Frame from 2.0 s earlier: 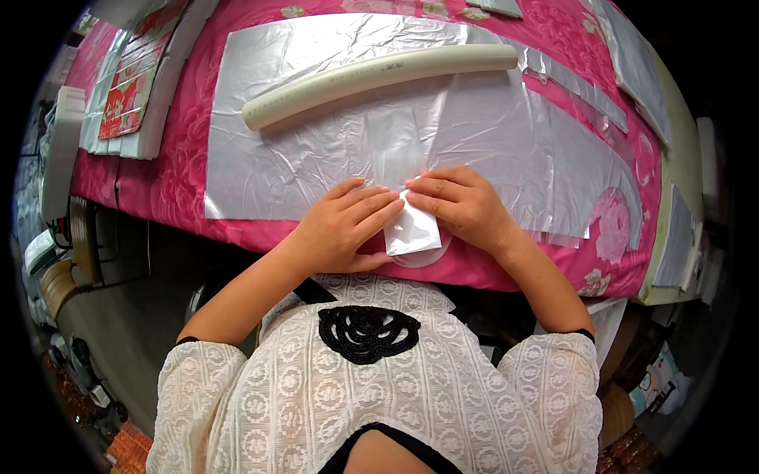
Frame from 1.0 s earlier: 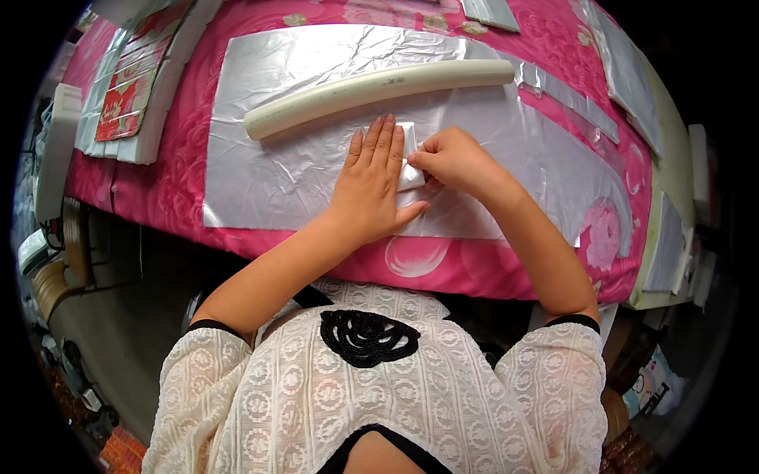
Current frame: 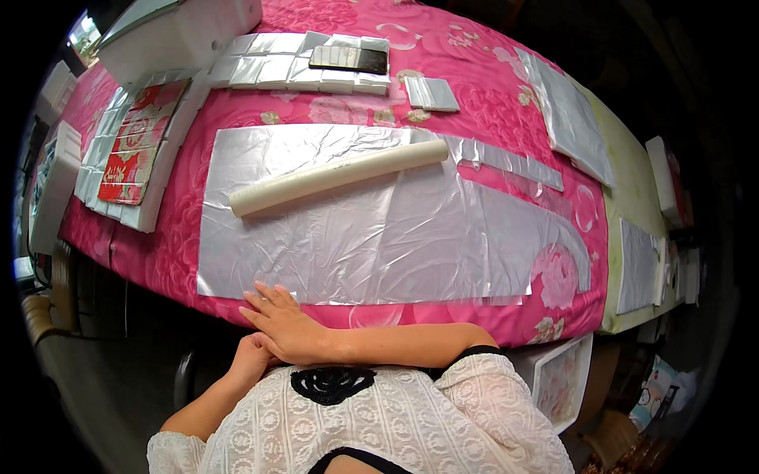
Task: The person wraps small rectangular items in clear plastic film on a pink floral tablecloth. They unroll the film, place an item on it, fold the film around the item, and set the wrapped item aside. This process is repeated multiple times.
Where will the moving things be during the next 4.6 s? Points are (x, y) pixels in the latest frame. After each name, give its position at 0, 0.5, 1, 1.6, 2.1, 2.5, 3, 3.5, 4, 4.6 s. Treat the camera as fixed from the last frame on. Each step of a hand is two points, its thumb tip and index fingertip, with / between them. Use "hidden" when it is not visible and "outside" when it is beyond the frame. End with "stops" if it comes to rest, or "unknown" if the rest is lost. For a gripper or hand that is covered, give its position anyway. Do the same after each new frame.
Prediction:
white plastic pipe: (340, 173) (340, 173) (340, 173) (340, 173) (340, 173) (340, 173) (340, 173) (340, 173) (381, 204) (424, 255)
folded translucent plastic bag: (408, 150) (428, 112) (435, 105) hidden hidden hidden hidden hidden hidden hidden
small stack of folded plastic bags: (432, 94) (432, 94) (422, 102) (441, 185) (419, 242) (459, 149) (413, 63) (405, 57) stops
translucent plastic bag: (368, 219) (368, 219) (368, 219) (368, 219) (368, 219) (368, 219) (368, 219) (368, 219) (368, 219) (415, 224)
left hand: (280, 339)/(284, 343) (336, 200)/(345, 169) (421, 88)/(415, 100) (438, 218)/(422, 163) (403, 254)/(408, 226) (410, 256)/(406, 210) (412, 263)/(415, 218) (413, 262)/(418, 221) (403, 249)/(405, 210) (442, 299)/(446, 264)
right hand: (259, 340)/(249, 308) (439, 112)/(436, 114) (434, 107)/(441, 103) (426, 209)/(445, 160) (416, 252)/(417, 223) (455, 167)/(451, 157) (414, 69)/(419, 73) (411, 69)/(426, 64) (421, 265)/(426, 233) (570, 244)/(573, 234)

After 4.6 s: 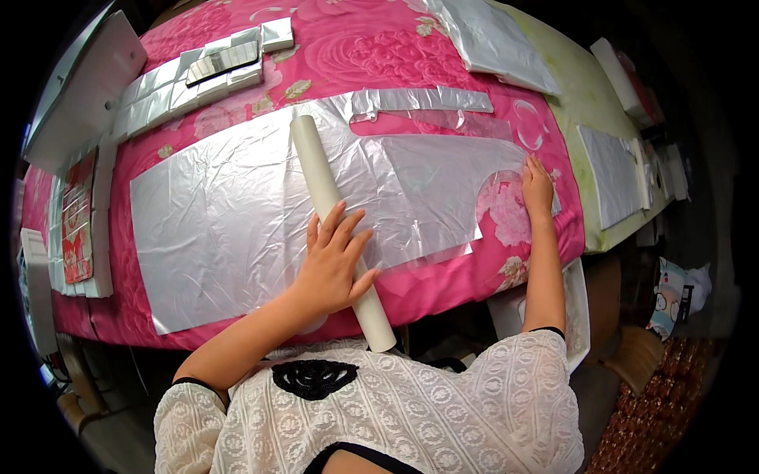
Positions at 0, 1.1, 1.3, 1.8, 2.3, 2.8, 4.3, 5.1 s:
white plastic pipe: (339, 231) (346, 231) (345, 232) (347, 233) (339, 234) (339, 234) (364, 226) (360, 218)
translucent plastic bag: (344, 196) (350, 196) (347, 197) (335, 195) (296, 223) (298, 215) (262, 219) (271, 208)
left hand: (373, 272)/(367, 232) (377, 265)/(375, 233) (378, 263)/(376, 231) (383, 264)/(386, 234) (326, 268)/(325, 260) (335, 251)/(335, 248) (304, 229)/(298, 188) (346, 235)/(334, 190)
right hand: (522, 166)/(523, 155) (542, 172)/(545, 163) (532, 164)/(536, 157) (471, 185)/(473, 179) (349, 292)/(346, 266) (499, 181)/(500, 178) (387, 318)/(401, 304) (350, 96)/(341, 108)

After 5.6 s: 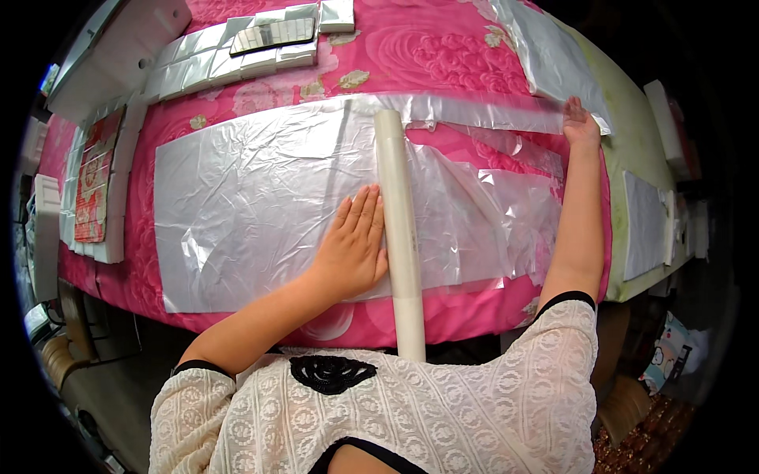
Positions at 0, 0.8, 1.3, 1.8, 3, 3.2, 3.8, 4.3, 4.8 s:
white plastic pipe: (402, 233) (402, 233) (393, 242) (212, 263) (233, 260) (240, 266) (250, 308) (253, 341) (295, 261)
translucent plastic bag: (308, 201) (275, 205) (266, 219) (200, 239) (229, 211) (245, 221) (254, 268) (359, 173) (313, 207)
right hand: (585, 106)/(574, 96) (159, 293)/(149, 242) (396, 271)/(385, 222) (214, 280)/(198, 258) (201, 233)/(224, 212) (219, 216)/(241, 198) (267, 184)/(283, 185) (403, 91)/(408, 99) (328, 115)/(336, 120)

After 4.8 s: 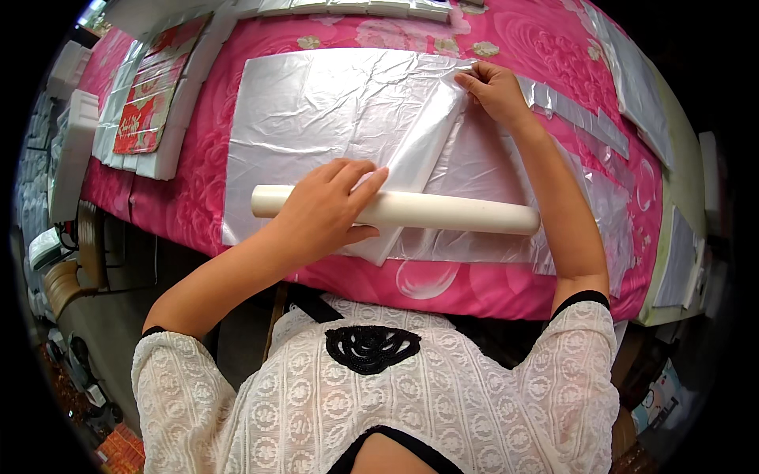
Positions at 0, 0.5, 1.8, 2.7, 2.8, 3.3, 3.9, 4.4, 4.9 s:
white plastic pipe: (397, 210) (409, 193) (401, 107) (400, 95) stops
translucent plastic bag: (417, 160) (422, 148) (412, 180) (412, 202) (412, 203) (420, 162) (418, 153) (421, 153) (407, 215)
left hand: (367, 233)/(381, 188) (385, 307)/(406, 242) (420, 311)/(427, 249) (390, 275)/(405, 242) (388, 271)/(408, 231) (387, 191)/(386, 155) (412, 228)/(411, 176) (401, 205)/(397, 196) (380, 252)/(401, 226)
right hand: (456, 74)/(460, 82) (463, 66)/(469, 57) (413, 118)/(395, 92) (421, 229)/(406, 205) (420, 228)/(407, 204) (432, 184)/(431, 185) (431, 189)/(427, 151) (444, 179)/(428, 162) (429, 238)/(418, 225)

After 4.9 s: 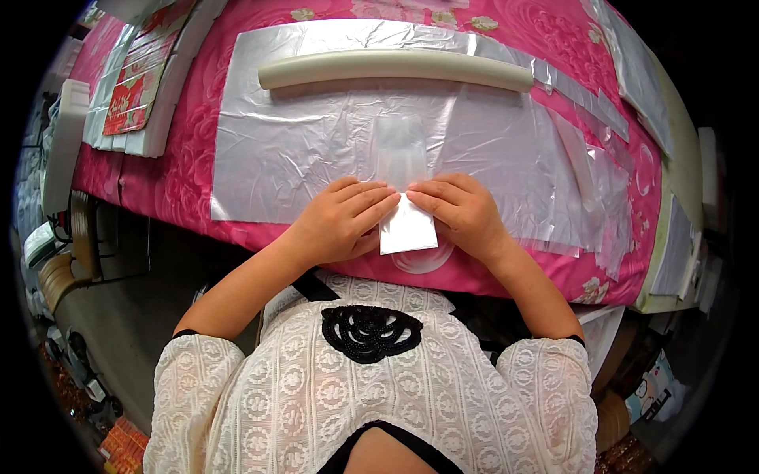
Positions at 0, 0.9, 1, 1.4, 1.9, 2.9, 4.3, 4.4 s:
white plastic pipe: (397, 64) (397, 64) (397, 64) (397, 64) (397, 64) (397, 64) (616, 187) (609, 186)
translucent plastic bag: (403, 186) (405, 147) (410, 149) (405, 148) (441, 68) outside stops
left hand: (374, 226)/(397, 198) (427, 186)/(411, 115) (432, 196)/(408, 117) (430, 197)/(401, 112) (303, 268)/(316, 264) (322, 237)/(330, 209) (280, 168)/(264, 113) (280, 168)/(264, 112)
right hand: (426, 211)/(415, 196) (419, 153)/(429, 171) (418, 154)/(429, 172) (444, 184)/(458, 172) (297, 234)/(303, 171) (482, 1)/(488, 7) (593, 231)/(610, 208) (576, 233)/(596, 205)

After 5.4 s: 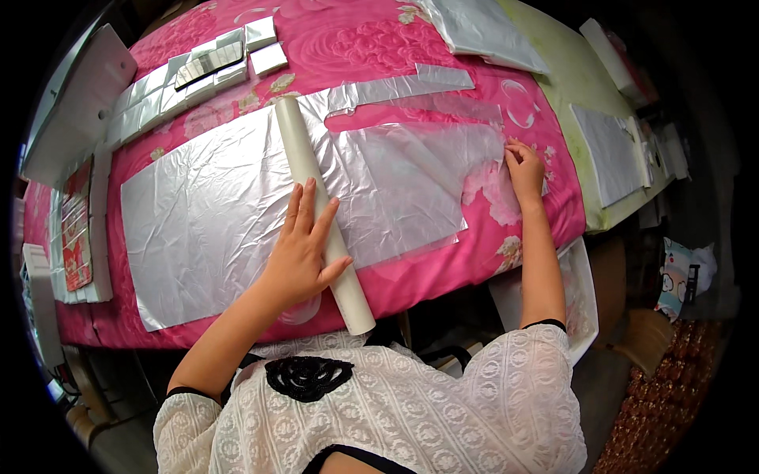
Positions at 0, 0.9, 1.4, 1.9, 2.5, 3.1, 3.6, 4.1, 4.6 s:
white plastic pipe: (320, 216) (324, 215) (324, 215) (324, 215) (328, 217) (341, 214) stops
translucent plastic bag: (332, 190) (297, 196) (292, 204) (293, 200) (271, 206) (249, 211) stops
left hand: (348, 258)/(335, 199) (308, 242)/(322, 238) (324, 272)/(324, 257) (314, 249)/(316, 249) (247, 248)/(251, 248) (163, 233)/(155, 216) (329, 228)/(315, 184) (327, 233)/(313, 190) (328, 235)/(313, 192)
right hand: (508, 150)/(508, 146) (326, 334)/(292, 299) (332, 290)/(328, 265) (501, 176)/(503, 171) (352, 322)/(379, 305) (372, 315)/(394, 302) (421, 234)/(427, 193) (361, 209)/(360, 200) (344, 80)/(336, 89)

